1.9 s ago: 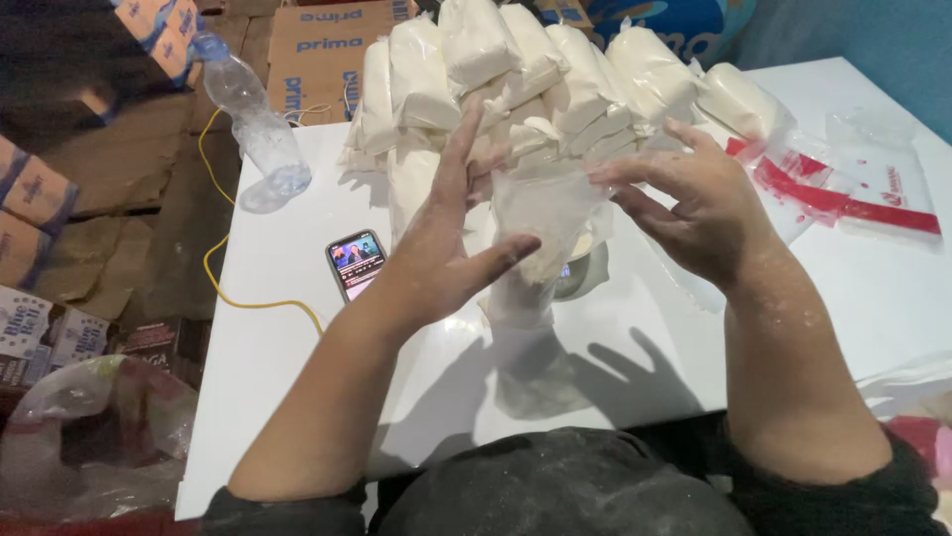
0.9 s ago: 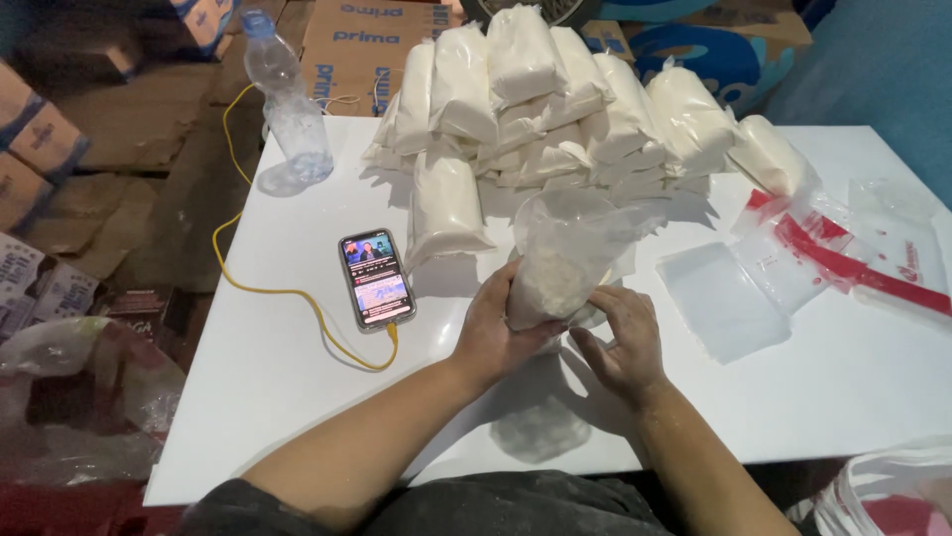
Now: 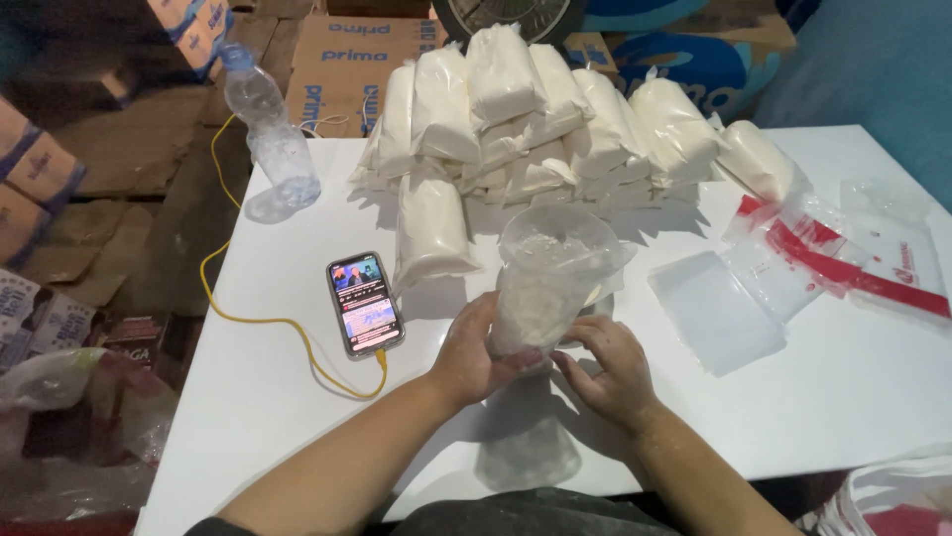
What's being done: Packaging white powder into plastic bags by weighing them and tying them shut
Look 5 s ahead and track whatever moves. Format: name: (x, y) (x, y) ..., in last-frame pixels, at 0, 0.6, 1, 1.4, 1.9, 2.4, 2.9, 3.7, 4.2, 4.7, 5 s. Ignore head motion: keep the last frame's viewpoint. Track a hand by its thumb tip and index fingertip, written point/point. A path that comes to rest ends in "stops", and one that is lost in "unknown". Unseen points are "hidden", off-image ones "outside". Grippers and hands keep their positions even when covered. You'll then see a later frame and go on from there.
left hand: (548, 357)/(520, 297) (545, 351)/(519, 295) (543, 359)/(517, 296) (540, 355)/(513, 296) (540, 351)/(516, 288) (539, 245)/(540, 240) (531, 224)/(528, 228) (529, 286)/(513, 224) (583, 307)/(570, 289) (561, 306)/(552, 299) (573, 313)/(561, 293)
right hand: (548, 352)/(559, 334) (564, 347)/(564, 344) (558, 342)/(561, 338) (587, 340)/(564, 342) (580, 338)/(561, 332) (553, 196)/(547, 201) (566, 242)/(571, 257) (519, 261)/(519, 281) (519, 227)/(468, 230) (515, 250)/(486, 259) (534, 228)/(477, 256)

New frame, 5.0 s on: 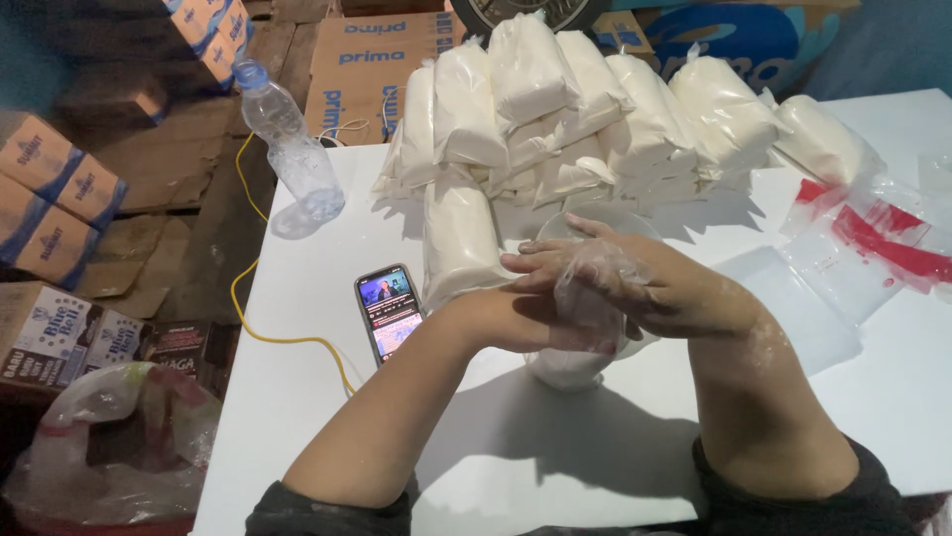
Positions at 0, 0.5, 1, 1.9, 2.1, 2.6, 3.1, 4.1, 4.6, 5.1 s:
clear plastic bag of white powder: (571, 345) (568, 352) (576, 354) (568, 361) (567, 356) (572, 376) (583, 392) (575, 376) (577, 378) (582, 362)
left hand: (622, 353)/(602, 318) (607, 298)/(626, 301) (597, 335)/(627, 326) (606, 332)/(624, 339) (596, 328)/(610, 344) (583, 339)/(585, 351) (598, 365)/(601, 390) (595, 337)/(598, 352) (596, 337)/(603, 335) (589, 363)/(594, 358)
right hand: (578, 272)/(510, 294) (567, 335)/(548, 314) (605, 266)/(524, 312) (609, 290)/(626, 318) (597, 306)/(595, 315) (593, 314)/(571, 311) (642, 370)/(617, 343) (624, 335)/(625, 334) (631, 380)/(626, 374) (606, 344)/(631, 369)

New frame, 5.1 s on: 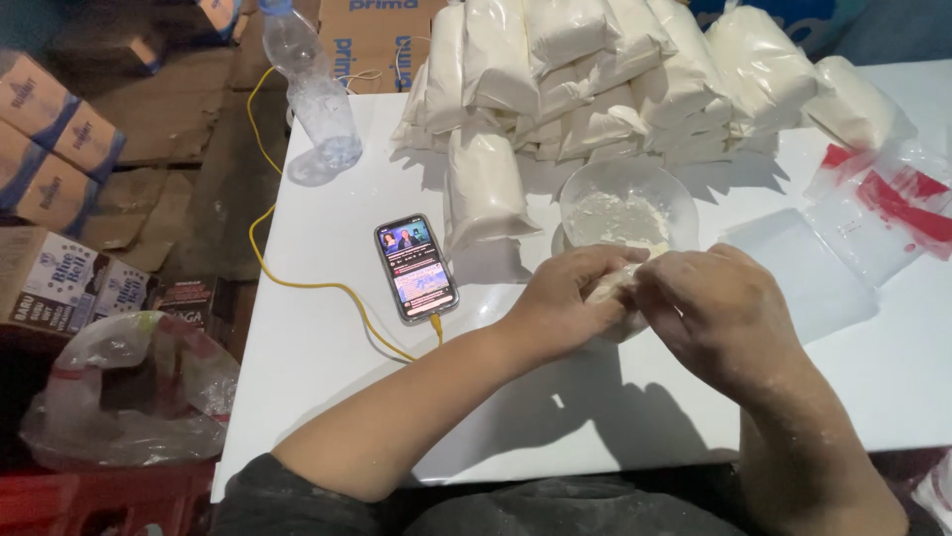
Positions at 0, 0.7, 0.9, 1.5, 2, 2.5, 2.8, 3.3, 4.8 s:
clear plastic bag of white powder: (616, 298) (608, 309) (611, 307) (612, 304) (614, 297) (631, 302) (621, 300) (619, 317) (643, 304)
left hand: (621, 300)/(626, 296) (615, 295)/(611, 268) (610, 283)/(610, 264) (617, 254)/(606, 265) (640, 306)/(625, 252) (632, 303)/(633, 270) (626, 317)/(624, 241) (634, 315)/(646, 266) (637, 264)/(641, 281)
right hand: (643, 279)/(667, 303) (623, 272)/(630, 262) (623, 278)/(635, 270) (615, 273)/(623, 273) (644, 250)/(639, 253) (656, 255)/(644, 266) (653, 275)/(643, 285) (647, 273)/(641, 282) (660, 233)/(642, 174)

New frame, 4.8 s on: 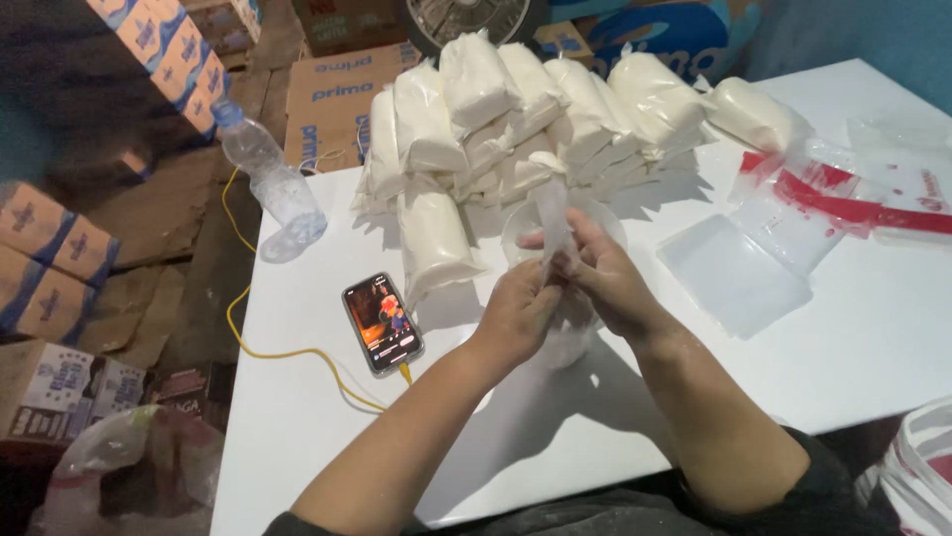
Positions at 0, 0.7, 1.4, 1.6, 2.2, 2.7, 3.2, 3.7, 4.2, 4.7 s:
clear plastic bag of white powder: (565, 320) (556, 333) (560, 325) (559, 330) (549, 328) (558, 324) (555, 333) (552, 336) stops
left hand: (557, 286)/(566, 299) (581, 318)/(582, 285) (554, 307)/(554, 311) (559, 312)/(555, 311) (580, 298)/(595, 308) (582, 289)/(596, 282) (584, 307)/(605, 298) (573, 289)/(593, 287) (567, 293)/(564, 314) (574, 292)/(579, 301)
right hand: (555, 257)/(544, 209) (589, 232)/(555, 258) (560, 259)/(533, 270) (561, 262)/(531, 267) (534, 244)/(521, 289) (575, 246)/(553, 268) (593, 236)/(579, 279) (656, 209)/(639, 238) (569, 281)/(566, 269) (582, 296)/(620, 321)

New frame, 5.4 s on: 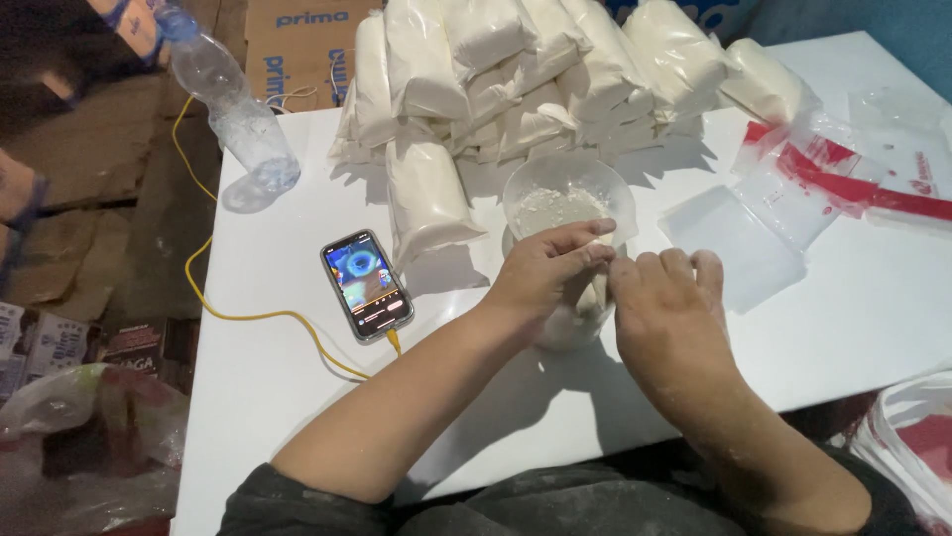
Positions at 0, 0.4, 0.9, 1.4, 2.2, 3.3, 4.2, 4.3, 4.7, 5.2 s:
clear plastic bag of white powder: (574, 313) (585, 316) (611, 298) (594, 292) (591, 294) (586, 289) (582, 301) (580, 305) (575, 310) (585, 316)
left hand: (611, 251)/(615, 257) (621, 258)/(629, 262) (616, 279)/(623, 259) (601, 259)/(607, 267) (592, 251)/(600, 257) (598, 260)/(582, 269) (594, 265)/(600, 254) (593, 264)/(600, 252) (591, 251)/(596, 243) (597, 282)/(604, 268)
right hand: (627, 283)/(626, 293) (627, 286)/(636, 312) (627, 251)/(627, 285) (612, 259)/(614, 244) (607, 279)/(616, 273) (594, 281)/(600, 276) (606, 281)/(613, 275) (616, 278)/(613, 274) (595, 274)/(597, 280) (611, 291)/(614, 283)

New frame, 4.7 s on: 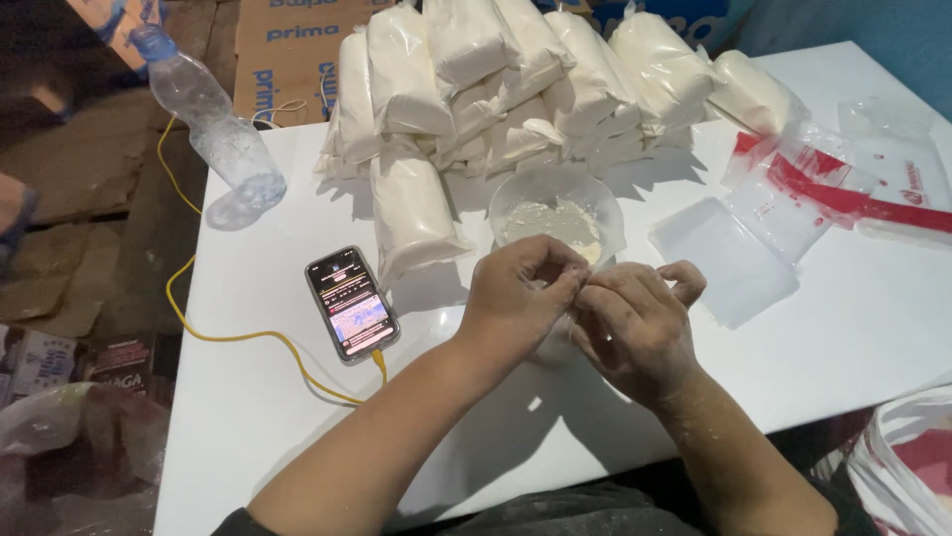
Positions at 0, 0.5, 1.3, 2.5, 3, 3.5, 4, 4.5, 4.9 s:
clear plastic bag of white powder: (559, 335) (570, 341) (584, 336) (599, 337) (595, 336) (587, 338) stops
left hand: (575, 275)/(580, 266) (581, 307)/(588, 292) (589, 309)/(590, 287) (603, 308)/(598, 300) (597, 306)/(597, 295) (590, 303)/(585, 288) (586, 306)/(591, 279) (578, 303)/(587, 233) (577, 306)/(585, 221)
right hand: (580, 298)/(581, 304) (596, 315)/(599, 307) (605, 309)/(596, 303) (606, 299)/(606, 290) (607, 302)/(605, 298) (592, 309)/(596, 304) (586, 306)/(592, 305) (586, 302)/(586, 290) (585, 297)/(590, 295)

